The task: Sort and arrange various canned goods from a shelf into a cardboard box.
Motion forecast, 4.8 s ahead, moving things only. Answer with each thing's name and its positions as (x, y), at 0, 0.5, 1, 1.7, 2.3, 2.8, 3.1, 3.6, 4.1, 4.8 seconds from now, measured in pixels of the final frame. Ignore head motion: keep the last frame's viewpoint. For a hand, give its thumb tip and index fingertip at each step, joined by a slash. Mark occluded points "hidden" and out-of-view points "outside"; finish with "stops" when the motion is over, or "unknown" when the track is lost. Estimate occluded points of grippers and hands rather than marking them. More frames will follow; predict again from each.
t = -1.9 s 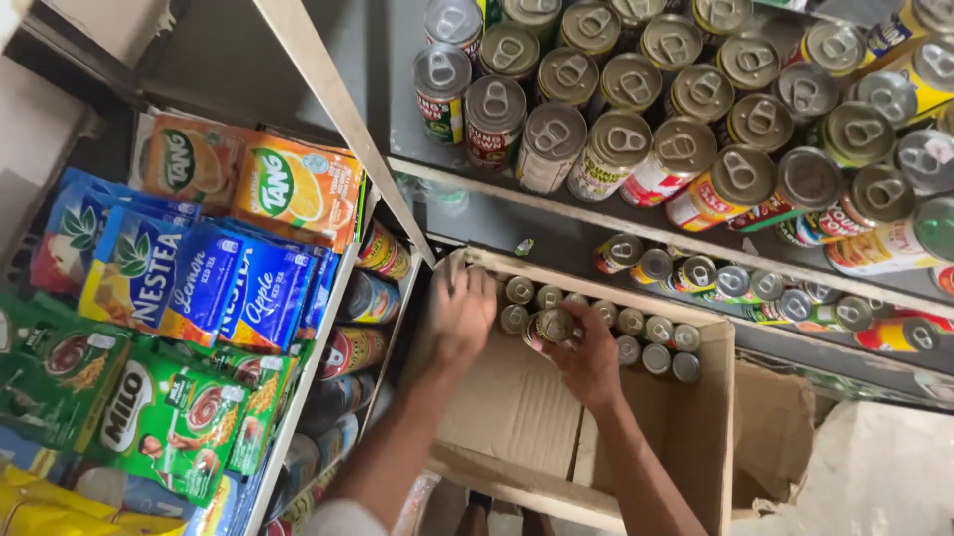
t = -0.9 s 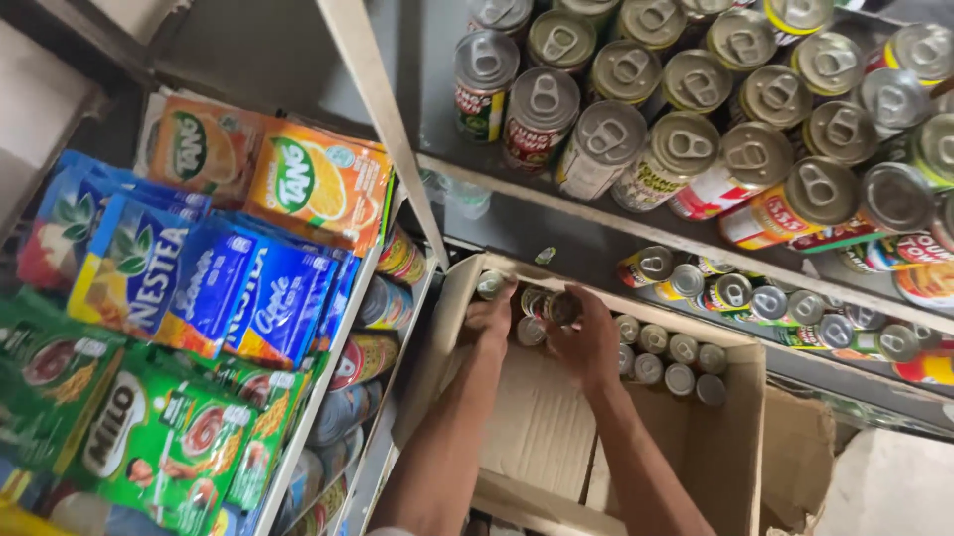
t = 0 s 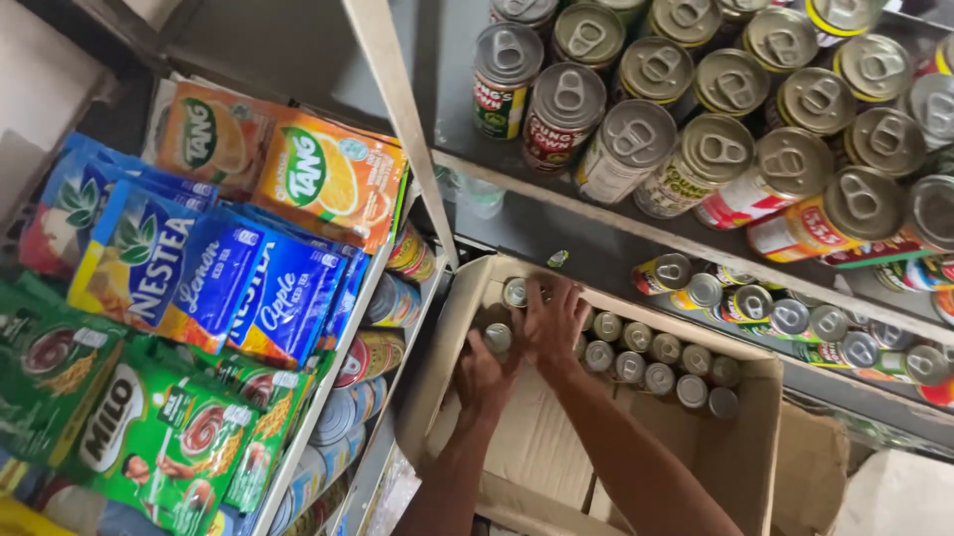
small can with dark yellow label: (543, 292) (557, 302) (557, 302) (557, 302) (555, 316) (536, 304) (539, 295) stops
small can with silver pull-tab lid: (498, 338) (511, 364) (508, 364) hidden hidden (508, 320) (514, 317) (512, 315) (521, 315) (514, 310)
small can with pull-tab lid: hidden hidden (540, 327) (539, 339) hidden hidden hidden hidden hidden (572, 339)
left hand: (521, 338)/(474, 319) (518, 381)/(498, 342) (514, 298)/(521, 270) (512, 335)/(513, 306) (546, 360)/(528, 334) (496, 322)/(481, 304) (522, 331)/(499, 311) (526, 341)/(480, 290) (540, 337)/(492, 280) (538, 344)/(497, 290)
right hand: (512, 305)/(536, 275) (549, 351)/(565, 318) (546, 315)/(551, 297) (539, 363)/(545, 314) (539, 324)/(567, 309) (554, 311)/(558, 309) (579, 320)/(579, 315) (560, 320)/(593, 305) (557, 321)/(569, 310) (583, 331)/(600, 326)

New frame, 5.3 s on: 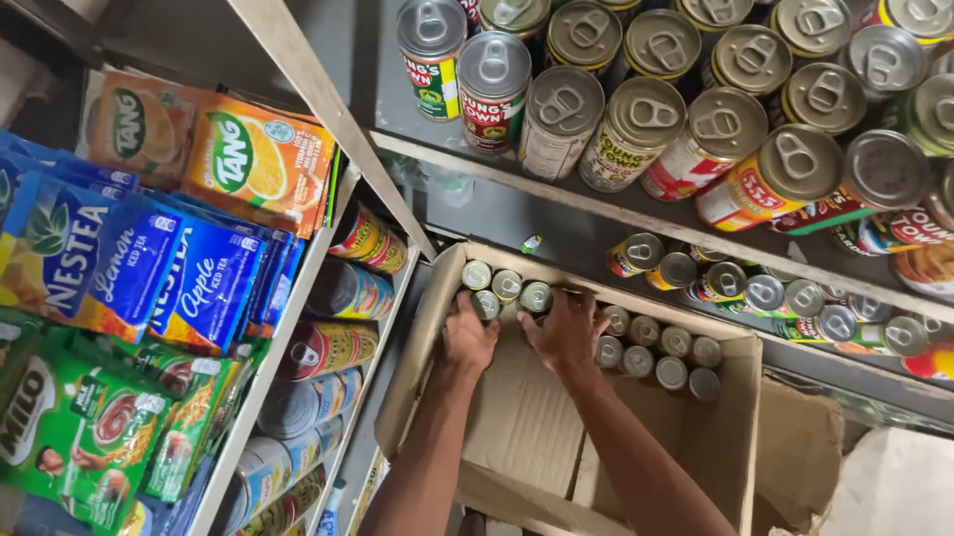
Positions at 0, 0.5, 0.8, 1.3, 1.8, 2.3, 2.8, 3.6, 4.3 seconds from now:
small can with silver pull-tab lid: (484, 304) (487, 305) (488, 306) (487, 304) (486, 301) (485, 303) (481, 300) (469, 306) (467, 315)
small can with pull-tab lid: hidden hidden hidden hidden hidden hidden hidden (538, 334) (495, 323)
left hand: (496, 321)/(467, 290) (499, 318)/(469, 295) (503, 321)/(478, 304) (504, 313)/(479, 295) (502, 320)/(457, 290) (495, 319)/(468, 295) (482, 317)/(456, 291) (483, 324)/(447, 282) (493, 343)/(491, 328)
right hand: (522, 319)/(556, 290) (508, 312)/(529, 281) (503, 309)/(508, 273) (505, 308)/(507, 274) (522, 320)/(565, 288) (519, 312)/(551, 286) (521, 328)/(549, 292) (522, 358)/(555, 313) (492, 343)/(508, 321)

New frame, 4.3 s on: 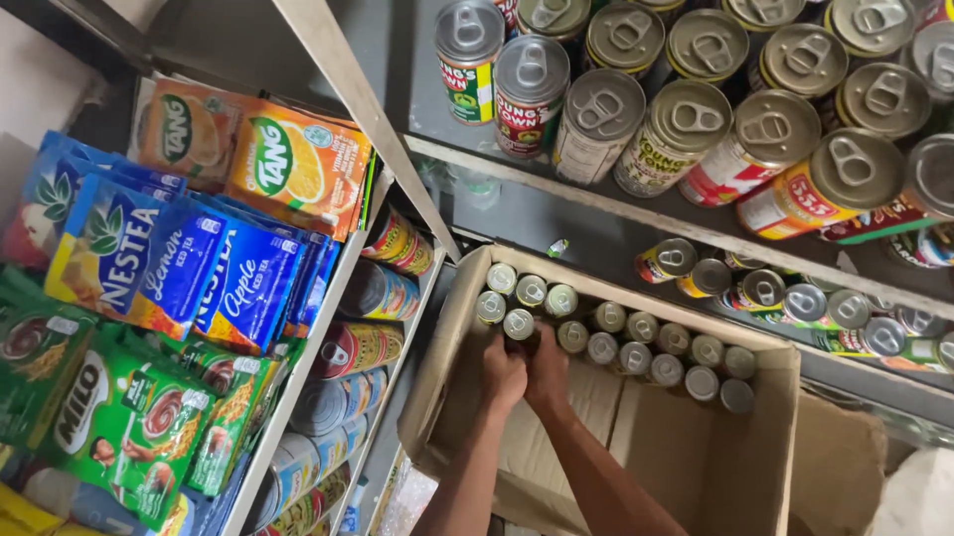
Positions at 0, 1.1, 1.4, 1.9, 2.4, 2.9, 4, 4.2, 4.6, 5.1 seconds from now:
small can with pull-tab lid: (572, 337) (551, 328) (554, 342) stops
left hand: (516, 345)/(514, 329) (527, 334)/(502, 333) (525, 355)/(512, 348) (596, 374)/(597, 342) (603, 375)/(597, 339) (625, 351)/(603, 313) (640, 402)/(611, 382) (633, 380)/(608, 358) (620, 389)/(606, 377) (589, 390)/(577, 392)
right hand: (515, 344)/(532, 323) (545, 351)/(566, 322) (545, 349)/(572, 327) (617, 389)/(642, 362) (633, 392)/(653, 363) (631, 354)/(658, 338) (645, 366)/(668, 350) (622, 342)/(662, 328) (625, 344)/(659, 334) (588, 323)/(615, 323)

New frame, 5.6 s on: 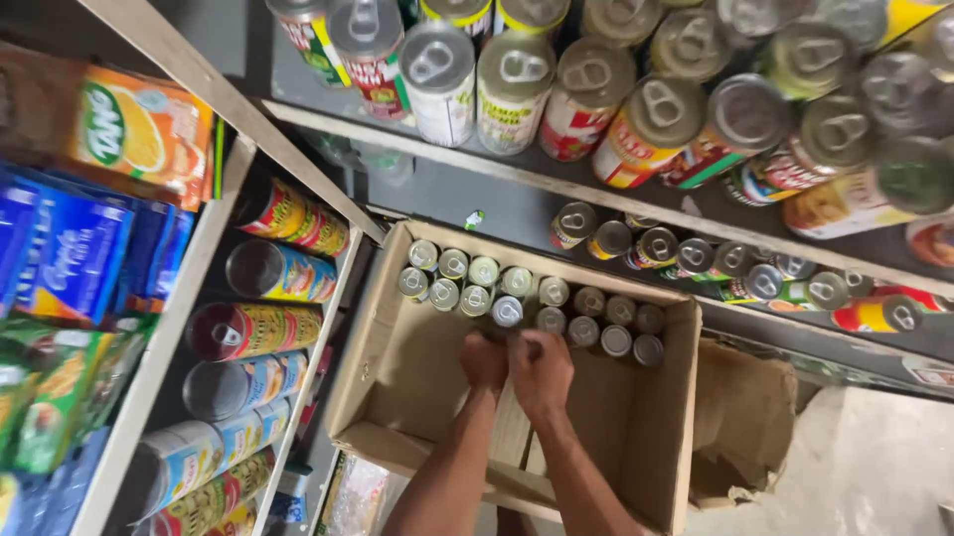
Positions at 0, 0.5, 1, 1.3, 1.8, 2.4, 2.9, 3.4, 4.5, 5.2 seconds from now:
small can with bluish silver lid: (507, 311) (507, 311) (507, 311) (507, 311) (507, 311) (507, 311) (507, 311) (507, 311) (544, 329) (540, 326)
left hand: (505, 340)/(500, 347) (635, 484)/(661, 395) (454, 370)/(458, 369) outside/(671, 496) (567, 520)/(554, 443) (443, 415)/(430, 373) (515, 357)/(489, 318) (520, 348)/(493, 307) (550, 352)/(532, 310) (543, 353)/(526, 305)
right hand: (522, 341)/(529, 333) (660, 350)/(579, 326) (720, 388)/(652, 382) (677, 464)/(530, 450) (640, 421)/(578, 417) (628, 435)/(586, 421) (536, 308)/(549, 302) (497, 283)/(529, 289) (571, 321)/(571, 309) (558, 319)/(558, 308)

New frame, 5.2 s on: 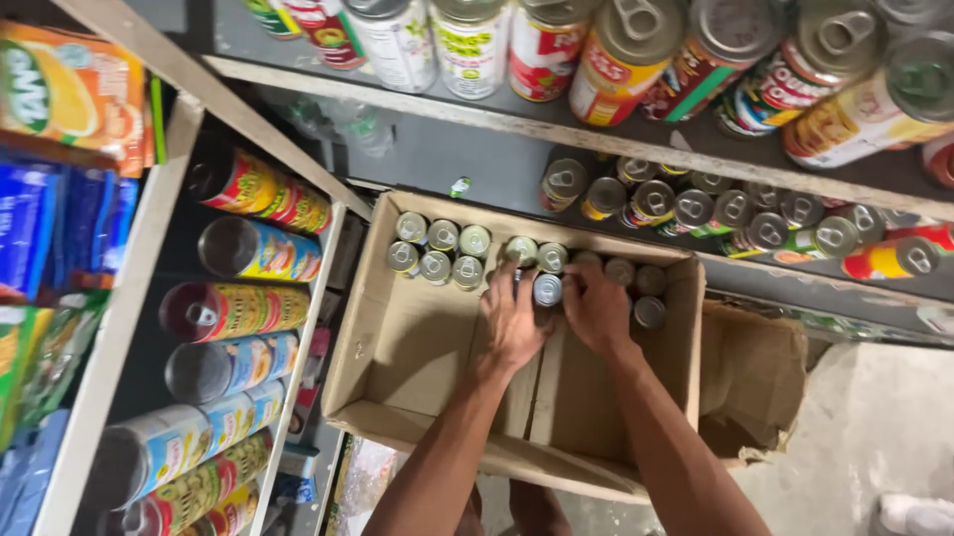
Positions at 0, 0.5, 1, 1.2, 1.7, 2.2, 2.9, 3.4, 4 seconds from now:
small can with pull-tab lid: (435, 265) (435, 265) (435, 265) (435, 265) (435, 265) (422, 269) (425, 274) (439, 284) (446, 281)
small can with pull-tab lid: (467, 271) (459, 276) (464, 274) (471, 277) (471, 276) hidden hidden (469, 307) (479, 285)
small can with bluish silver lid: (547, 290) hidden hidden hidden hidden hidden hidden hidden (496, 330)
left hand: (551, 321)/(531, 270) (476, 296)/(462, 275) (480, 289)/(471, 284) (486, 282)/(475, 278) (483, 306)/(458, 280) (438, 288)/(413, 275) (443, 291)/(419, 250) (446, 296)/(441, 276) (500, 300)/(456, 278)
right hand: (565, 284)/(565, 273) (450, 235)/(486, 244) (450, 255)/(485, 255) (461, 256)/(493, 261) (464, 258)/(501, 242) (452, 267)/(468, 246) (413, 250)/(445, 231) (424, 248)/(458, 226) (475, 347)/(515, 311)

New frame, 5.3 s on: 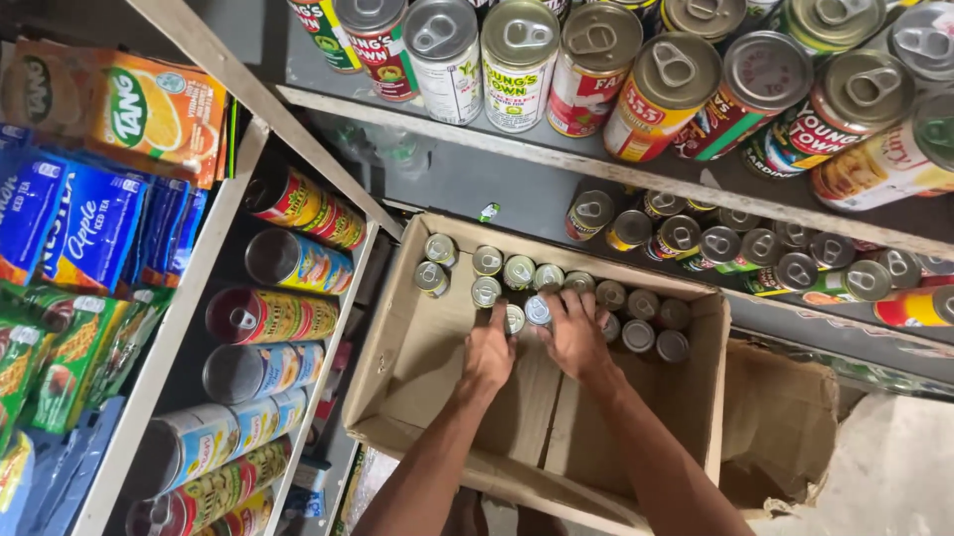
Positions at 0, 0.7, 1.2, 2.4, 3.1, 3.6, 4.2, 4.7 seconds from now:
small can with pull-tab lid: (486, 292) (486, 292) (486, 292) (466, 295) hidden hidden (469, 299) (480, 293)
small can with bluish silver lid: (538, 310) (540, 316) (534, 313) hidden (480, 292) stops
left hand: (512, 336)/(500, 298) (515, 334)/(499, 294) (511, 316)/(489, 285) (455, 299)/(459, 278) (443, 290)/(409, 281) (463, 310)/(411, 257) (458, 311)/(437, 260) (439, 274)/(447, 262)
right hand: (536, 330)/(543, 292) (541, 336)/(539, 301) (533, 332)/(543, 297) (481, 289)/(484, 277) (411, 259)/(438, 265) (440, 257)/(460, 247) (460, 346)/(456, 319) (461, 347)/(466, 313)

